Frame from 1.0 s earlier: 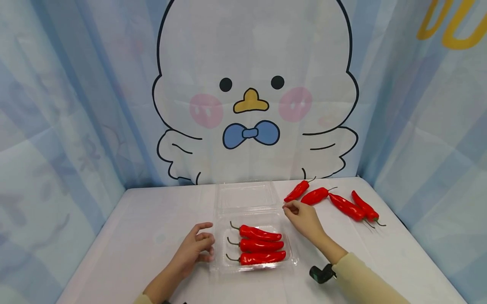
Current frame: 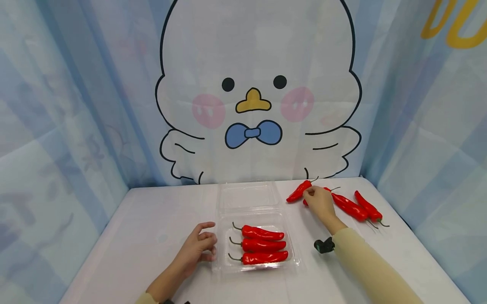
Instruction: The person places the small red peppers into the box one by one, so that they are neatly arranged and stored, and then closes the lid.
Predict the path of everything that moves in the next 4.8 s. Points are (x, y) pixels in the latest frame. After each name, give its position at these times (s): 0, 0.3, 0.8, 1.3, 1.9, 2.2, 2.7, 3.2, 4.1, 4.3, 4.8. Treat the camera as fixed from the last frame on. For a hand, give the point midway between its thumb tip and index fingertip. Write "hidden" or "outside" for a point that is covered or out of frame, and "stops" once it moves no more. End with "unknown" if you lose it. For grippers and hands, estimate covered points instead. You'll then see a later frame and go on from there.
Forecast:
red pepper: (300, 191) (300, 191) (300, 192) (298, 193) (297, 194) (300, 196) (298, 194) (290, 193) (275, 205) (273, 210) (267, 229)
right hand: (307, 191) (308, 189) (306, 188) (302, 189) (303, 189) (304, 190) (303, 188) (295, 186) (279, 196) (275, 201) (267, 219)

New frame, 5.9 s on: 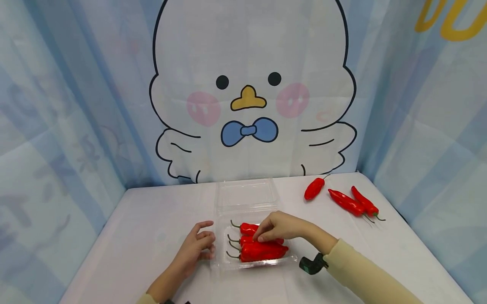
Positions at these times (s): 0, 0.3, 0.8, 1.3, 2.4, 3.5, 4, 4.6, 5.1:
red pepper: (314, 188) (314, 188) (314, 188) (314, 188) (314, 188) (311, 187) (302, 190) (293, 193) (294, 197)
right hand: (259, 239) (259, 235) (260, 233) (264, 222) (311, 189) (317, 189) (310, 189) (297, 191) (299, 193)

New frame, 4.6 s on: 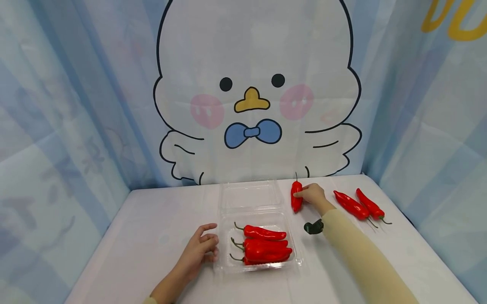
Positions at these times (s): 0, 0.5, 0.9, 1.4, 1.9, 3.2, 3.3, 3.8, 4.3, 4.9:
red pepper: (297, 196) (298, 199) (298, 200) (298, 200) (297, 197) (274, 218) (272, 221) (266, 232) (265, 236) (265, 240)
right hand: (301, 193) (303, 195) (304, 196) (304, 195) (301, 192) (273, 210) (271, 212) (265, 223) (263, 227) (265, 233)

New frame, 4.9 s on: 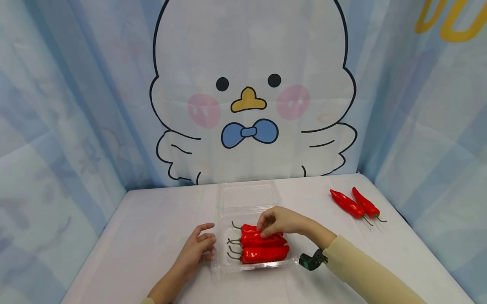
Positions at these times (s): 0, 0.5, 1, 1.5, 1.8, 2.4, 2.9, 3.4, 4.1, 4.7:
right hand: (262, 232) (260, 228) (260, 228) (260, 227) (260, 227) (269, 208) (298, 196) (324, 196) (343, 198) (341, 200)

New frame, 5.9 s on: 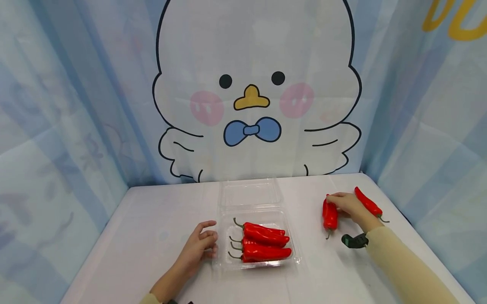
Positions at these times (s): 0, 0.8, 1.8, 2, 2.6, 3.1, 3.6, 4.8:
red pepper: (330, 214) (315, 207) (295, 205) (292, 206) (279, 209) (274, 212) (270, 214) (261, 218)
right hand: (331, 199) (318, 192) (306, 194) (303, 196) (294, 200) (288, 203) (285, 205) (276, 217)

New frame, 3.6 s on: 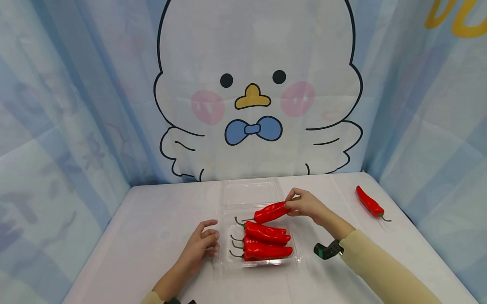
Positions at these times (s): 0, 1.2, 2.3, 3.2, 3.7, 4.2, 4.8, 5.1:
red pepper: (271, 213) (262, 217) stops
red pepper: (370, 202) (370, 202) (370, 202) (370, 202) (363, 192) (367, 204) (363, 208) (365, 211)
right hand: (286, 204) (278, 216) (290, 210) (340, 205) (360, 205) (366, 206) (362, 207) (362, 205)

